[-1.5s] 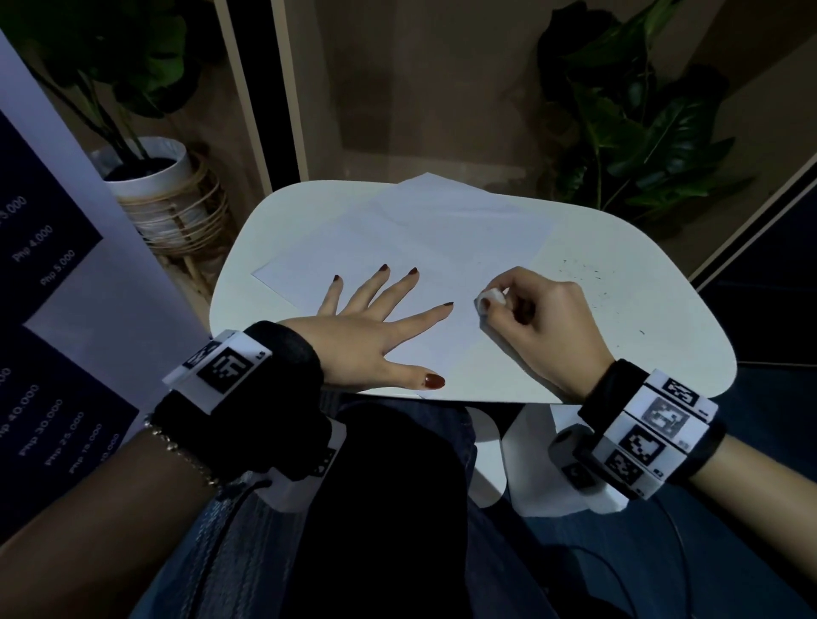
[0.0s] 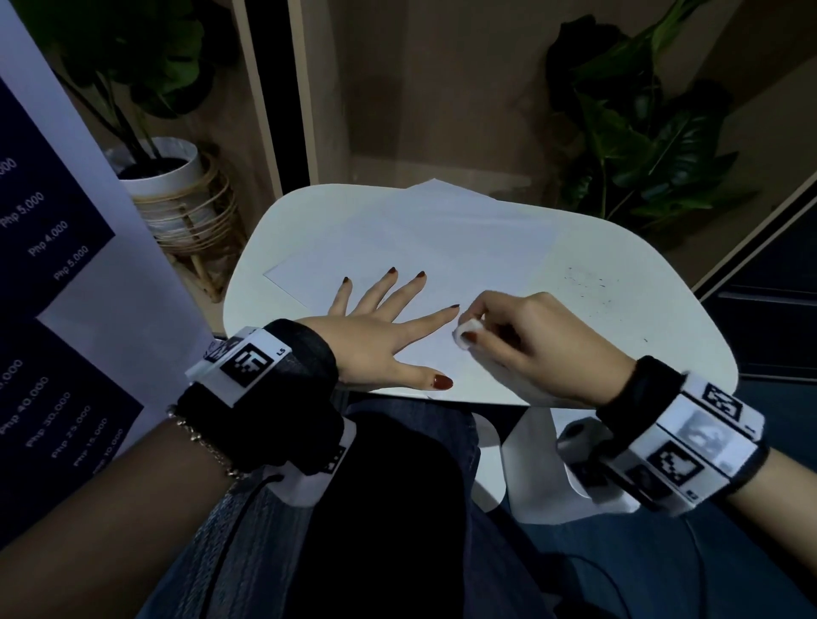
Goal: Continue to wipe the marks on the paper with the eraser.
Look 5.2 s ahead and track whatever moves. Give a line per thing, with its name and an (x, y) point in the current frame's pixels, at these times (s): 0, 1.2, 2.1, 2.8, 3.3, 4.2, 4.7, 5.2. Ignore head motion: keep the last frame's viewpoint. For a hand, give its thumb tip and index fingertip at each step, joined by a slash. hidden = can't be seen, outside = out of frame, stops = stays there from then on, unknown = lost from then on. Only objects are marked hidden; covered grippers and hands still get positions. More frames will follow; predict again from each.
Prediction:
small white eraser: (466, 333) (448, 351) (437, 358) (452, 347) (488, 327) (510, 375) (523, 377) (477, 355)
left hand: (447, 383)/(460, 306) (444, 405)/(458, 305) (442, 410)/(458, 305) (430, 422)/(457, 303) (437, 364)/(449, 302) (413, 333)/(440, 297) stops
right hand: (469, 325)/(471, 332) (449, 343)/(455, 351) (440, 350)/(437, 362) (460, 337)/(456, 350) (498, 319)/(494, 328) (510, 368)/(531, 376) (520, 371)/(529, 381) (479, 345)/(492, 358)

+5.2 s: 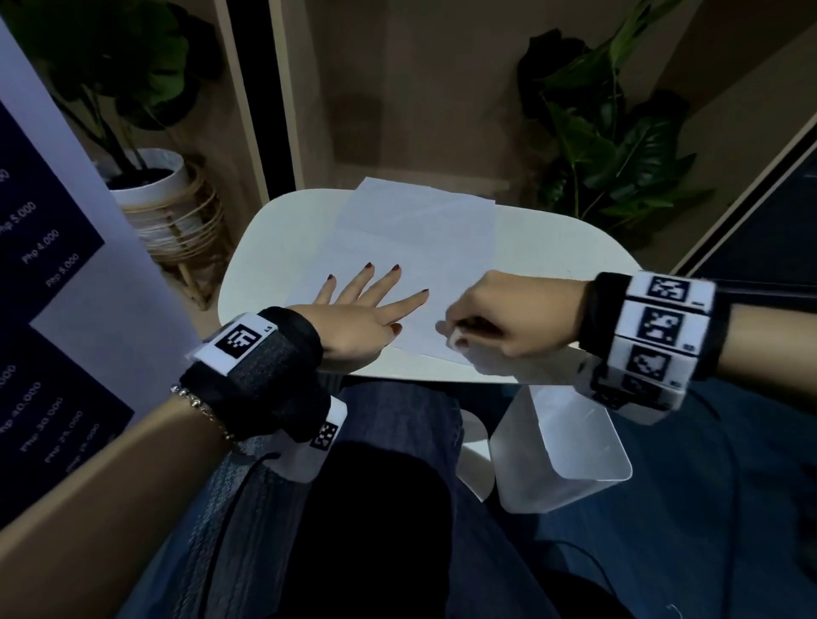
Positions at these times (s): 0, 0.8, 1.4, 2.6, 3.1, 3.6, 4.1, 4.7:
small white eraser: (456, 340) (459, 335) (456, 312) (455, 314) (466, 304) (471, 325) (471, 349) (426, 283)
right hand: (457, 331)/(469, 342) (465, 326)/(481, 332) (459, 305)/(479, 314) (463, 307)/(472, 316) (473, 293)/(489, 304) (476, 319)/(488, 331) (467, 344)/(479, 347) (430, 284)/(446, 294)

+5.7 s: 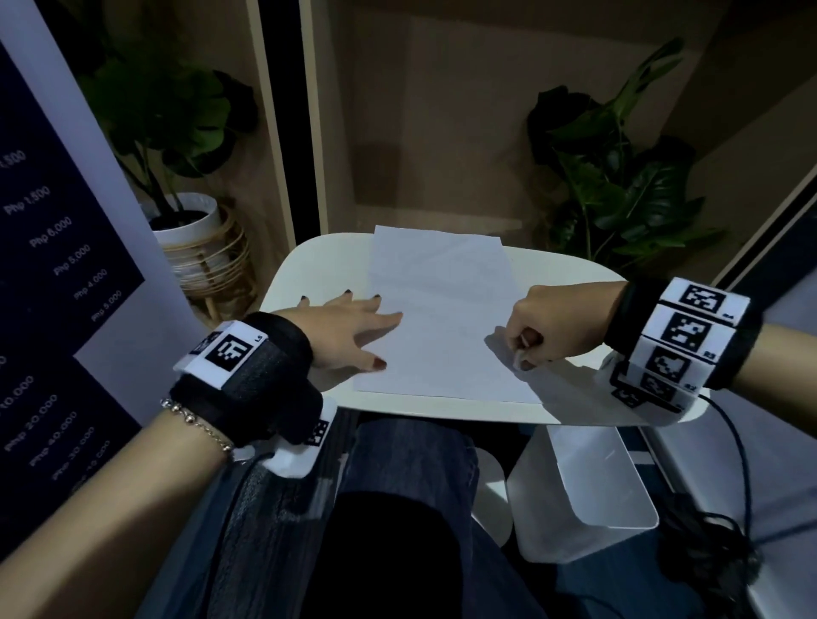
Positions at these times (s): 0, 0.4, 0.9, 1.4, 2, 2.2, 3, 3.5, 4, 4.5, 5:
small white eraser: (521, 361) (420, 364) (491, 381) (515, 374) (531, 367) (505, 362) (400, 340) (402, 322) (409, 348) (422, 366) (426, 366)
left hand: (383, 361)/(401, 310) (395, 383)/(406, 321) (401, 384)/(409, 321) (397, 385)/(407, 322) (393, 380)/(397, 313) (384, 377)/(384, 302) (415, 386)/(398, 316) (414, 386)/(396, 312) (415, 393)/(398, 309) stops
right hand: (515, 360)/(524, 363) (418, 361)/(430, 365) (489, 381)/(502, 384) (508, 374)/(533, 367) (527, 364)/(544, 367) (499, 358)/(520, 362) (402, 324)/(412, 334) (403, 312)/(406, 321) (401, 353)/(406, 349) (415, 371)/(421, 370) (419, 371)/(426, 368)

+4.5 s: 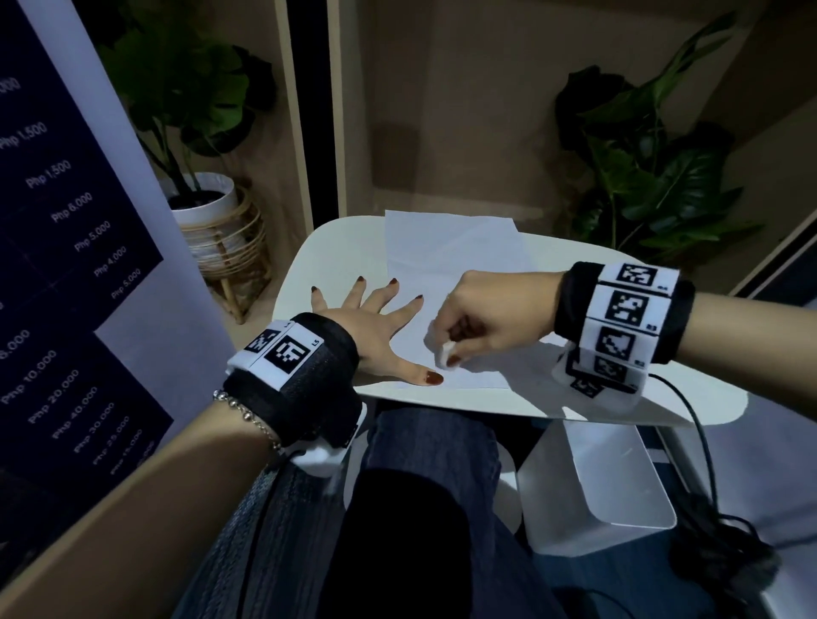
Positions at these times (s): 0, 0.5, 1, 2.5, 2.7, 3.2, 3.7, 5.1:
small white eraser: (446, 355) (449, 355) (471, 345) (550, 374) (563, 332) (469, 294) (390, 278) (408, 321)
white sheet of paper: (458, 294) (459, 293) (462, 297) (469, 298) (475, 299) (457, 297) (453, 297) (465, 308)
left hand: (438, 382)/(421, 297) (437, 384)/(420, 297) (436, 388)/(421, 298) (439, 389)/(421, 298) (429, 384)/(417, 296) (398, 359)/(393, 280) (402, 367)/(390, 283) (414, 374)/(414, 301)
right hand: (438, 360)/(444, 359) (442, 360)/(449, 357) (466, 350)/(472, 350) (541, 362)/(564, 364) (557, 327)/(583, 331) (462, 295)/(476, 298) (386, 280)/(401, 280) (399, 317)/(404, 318)

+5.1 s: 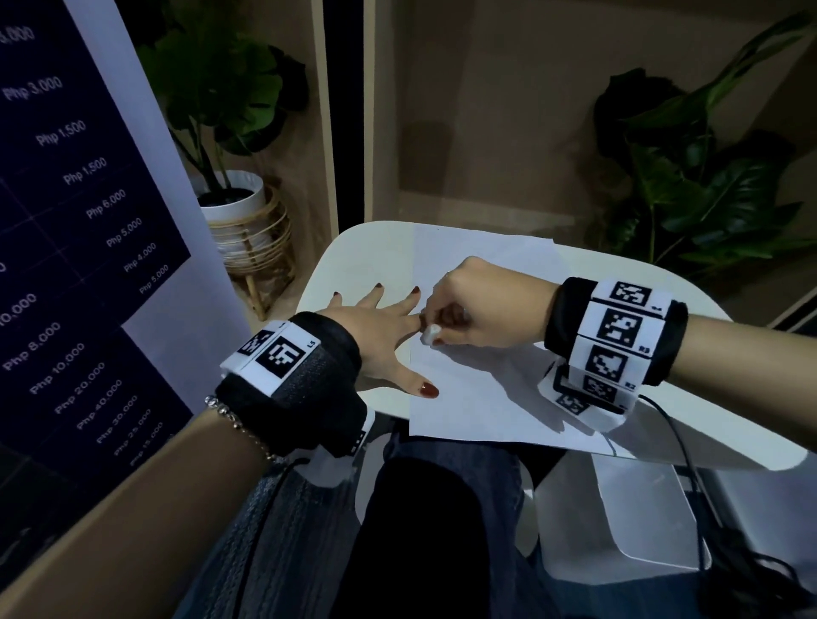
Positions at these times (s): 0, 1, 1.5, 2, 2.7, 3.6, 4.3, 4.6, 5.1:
small white eraser: (431, 336) (451, 308) (425, 319) (440, 359) (440, 363) (506, 351) (449, 309) (447, 317) (445, 324)
white sheet of paper: (493, 325) (490, 328) (489, 322) (488, 315) (477, 299) (473, 315) (493, 330) stops
left hand: (436, 393)/(439, 313) (437, 411)/(430, 304) (439, 415)/(421, 301) (434, 406)/(418, 295) (431, 383)/(439, 313) (419, 383)/(431, 318) (445, 379)/(434, 304) stops
right hand: (423, 331)/(428, 332) (452, 299)/(455, 302) (420, 318)/(422, 317) (436, 365)/(434, 362) (429, 365)/(432, 369) (502, 352)/(525, 359) (442, 310)/(455, 314) (444, 313)/(456, 318) (438, 323)/(448, 326)

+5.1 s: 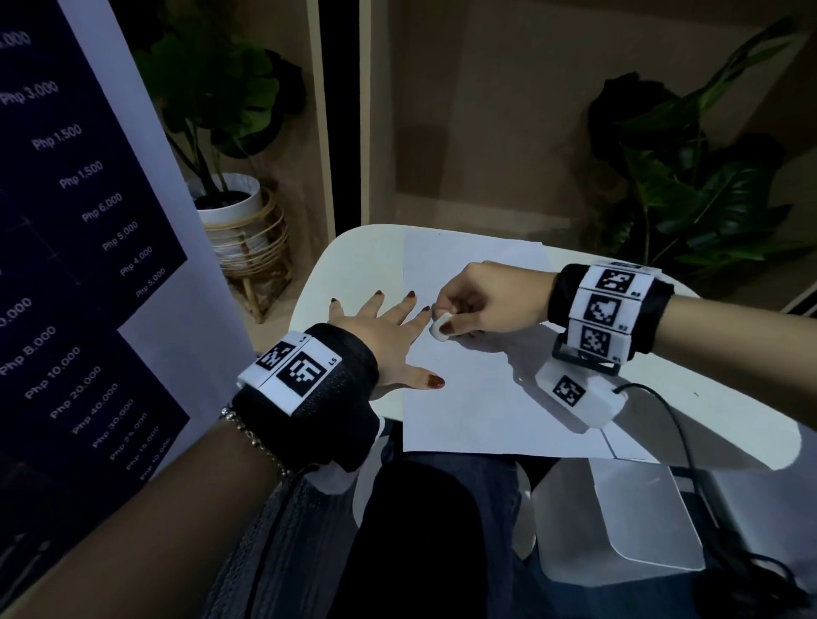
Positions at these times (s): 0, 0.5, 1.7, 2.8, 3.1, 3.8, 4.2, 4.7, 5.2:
right hand: (434, 326)/(444, 329) (430, 330)/(442, 332) (432, 314)/(445, 322) (434, 326)/(444, 335) (430, 323)/(437, 334) (433, 313)/(450, 323) (437, 303)/(455, 310) (435, 318)/(449, 324) (433, 315)/(453, 320)

